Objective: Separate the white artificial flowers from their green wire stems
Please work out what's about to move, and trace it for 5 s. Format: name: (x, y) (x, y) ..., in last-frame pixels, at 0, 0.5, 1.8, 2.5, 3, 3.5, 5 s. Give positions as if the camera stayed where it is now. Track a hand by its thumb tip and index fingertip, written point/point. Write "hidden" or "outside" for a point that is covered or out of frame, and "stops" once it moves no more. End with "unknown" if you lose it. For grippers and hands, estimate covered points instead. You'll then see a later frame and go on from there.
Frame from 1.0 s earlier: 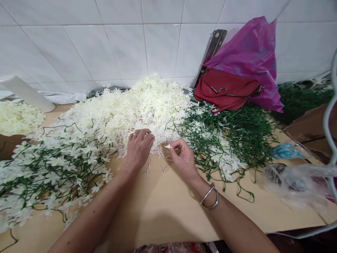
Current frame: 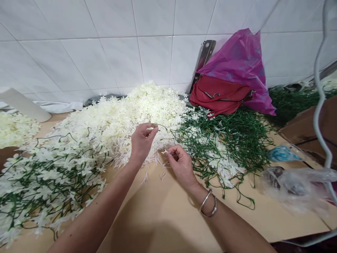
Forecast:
green wire stem: (166, 131) (157, 153) (151, 178) (146, 178) (146, 178) (147, 178) (140, 177)
white artificial flower: (165, 152) (165, 153) (155, 168) (151, 168) (150, 166) (152, 167) (146, 166)
left hand: (157, 128)/(157, 128) (159, 151)/(154, 153) (154, 167)/(154, 168) (152, 169)/(153, 171) (151, 167)/(152, 167) (151, 168)/(153, 168) (146, 165)/(146, 165)
right hand: (167, 152)/(168, 154) (164, 153)/(167, 154) (154, 167)/(158, 166) (151, 166)/(156, 169) (153, 164)/(154, 162) (152, 167)/(156, 165) (159, 169)/(160, 169)

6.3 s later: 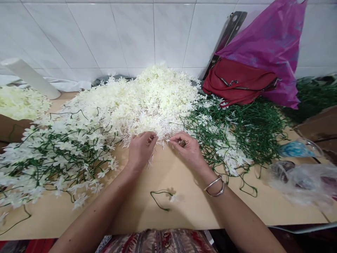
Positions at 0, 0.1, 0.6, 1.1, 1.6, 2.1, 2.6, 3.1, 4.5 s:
green wire stem: (155, 197) (155, 197) (155, 197) (155, 197) (155, 197) (170, 200) (157, 162) (157, 165) (155, 164)
white artificial flower: (173, 197) (173, 197) (173, 197) (173, 197) (173, 197) (181, 201) (169, 161) (168, 164) (165, 161)
white artificial flower: (160, 139) (160, 139) (166, 143) (170, 140) (171, 138) (175, 136) (168, 144) (162, 152) (159, 153)
left hand: (157, 137)/(157, 137) (158, 137)/(158, 137) (165, 141)/(166, 142) (166, 143)/(169, 141) (165, 181)/(166, 180) (168, 207)/(171, 207) (159, 154)/(159, 151) stops
right hand: (172, 141)/(170, 142) (171, 141)/(170, 142) (170, 143)/(169, 145) (169, 142)/(169, 136) (172, 138)/(174, 140) (174, 137)/(178, 137) (167, 143)/(169, 143) (162, 152)/(164, 151) (158, 152)/(159, 150)

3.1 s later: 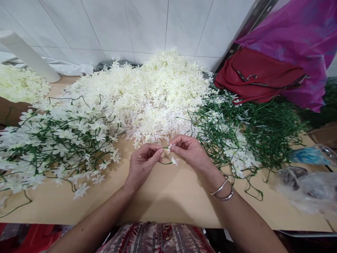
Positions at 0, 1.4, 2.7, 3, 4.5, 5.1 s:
green wire stem: (162, 161) (159, 160) (151, 154) hidden hidden hidden
white artificial flower: (174, 162) (171, 158) (160, 150) hidden hidden hidden
white artificial flower: (168, 148) (164, 149) (156, 142) hidden hidden hidden
left hand: (163, 150)/(162, 150) (162, 147)/(163, 149) (151, 143)/(152, 142) (79, 128)/(49, 113) (171, 133)/(164, 113) (158, 127)/(163, 120)
right hand: (168, 148)/(170, 147) (163, 148)/(164, 145) (168, 146)/(168, 138) (168, 145)/(167, 141) (187, 122)/(182, 119) (159, 127)/(160, 133)

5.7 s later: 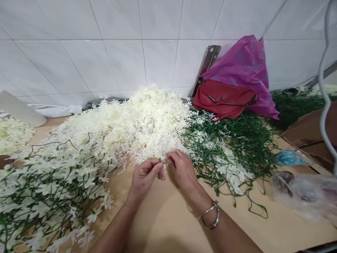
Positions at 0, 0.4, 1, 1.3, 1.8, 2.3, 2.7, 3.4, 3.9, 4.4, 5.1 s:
green wire stem: (159, 168) (152, 162) (158, 163) (153, 162) (162, 216) (176, 233) stops
white artificial flower: hidden hidden hidden hidden hidden hidden (147, 155) (154, 159) (158, 161) (157, 161) (156, 166)
left hand: (162, 164)/(164, 166) (154, 159)/(158, 155) (161, 160)/(160, 161) (153, 159)/(154, 159) (166, 203)/(172, 204) (150, 155)/(149, 151) (144, 151)/(145, 155) (153, 161)/(147, 161) (156, 161)/(157, 158) (157, 161)/(157, 158) (157, 166)/(155, 164)
right hand: (169, 158)/(167, 160) (176, 154)/(175, 156) (169, 157)/(172, 155) (175, 153)/(177, 149) (176, 153)/(176, 150) (170, 180)/(167, 183) (162, 155)/(160, 156) (157, 162)/(158, 159) (157, 163)/(162, 159) (158, 160)/(164, 155) (155, 165)/(155, 163)

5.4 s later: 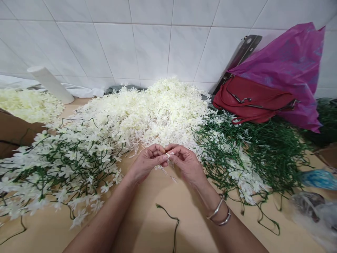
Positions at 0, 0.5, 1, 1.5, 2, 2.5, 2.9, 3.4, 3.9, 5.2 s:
green wire stem: (177, 220) (177, 220) (177, 220) (177, 220) (177, 220) (168, 178) (162, 163) (158, 173) (158, 176) (155, 181)
white artificial flower: (170, 155) (174, 154) (171, 153) (172, 156) (178, 149) (172, 157) (165, 159) (167, 159) (166, 162) (165, 159)
left hand: (170, 156)/(164, 156) (163, 146)/(161, 150) (170, 153)/(169, 154) (171, 152)/(167, 155) (167, 213)/(170, 207) (156, 173)/(158, 176) (160, 156)/(154, 149) (165, 162)/(162, 156) (164, 162)/(163, 158) (165, 163)/(162, 160)
right hand: (168, 155)/(170, 157) (171, 153)/(175, 154) (170, 153)/(174, 153) (167, 155)/(170, 154) (178, 145)/(180, 145) (172, 153)/(173, 153) (164, 160)/(166, 159) (169, 156)/(170, 154) (166, 160)/(168, 161) (165, 160)/(169, 160)

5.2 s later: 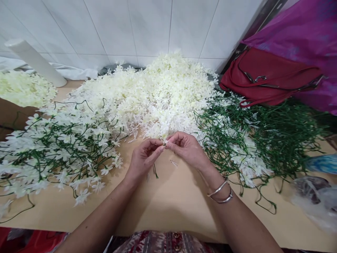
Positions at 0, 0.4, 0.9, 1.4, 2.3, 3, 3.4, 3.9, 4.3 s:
green wire stem: (154, 164) (154, 165) (156, 166) (154, 165) (156, 168) (152, 190) (152, 186) stops
white artificial flower: (165, 142) (164, 145) (166, 144) (166, 142) (171, 150) (176, 172) (177, 196) stops
small white flower stamen: hidden hidden hidden hidden hidden hidden (180, 154) (183, 143) (178, 138)
left hand: (166, 147)/(163, 144) (164, 147)/(164, 150) (163, 147)/(163, 150) (163, 146)/(163, 148) (167, 152)/(167, 154) (170, 168)/(170, 173) (153, 176)/(154, 179) (168, 148)/(168, 145) (163, 131)/(160, 130)
right hand: (166, 144)/(169, 144) (166, 146)/(169, 147) (165, 146)/(169, 146) (168, 143)/(167, 139) (169, 152)/(172, 152) (175, 162)/(174, 161) (183, 154)/(184, 157) (186, 144)/(185, 145) (181, 139)/(180, 140)

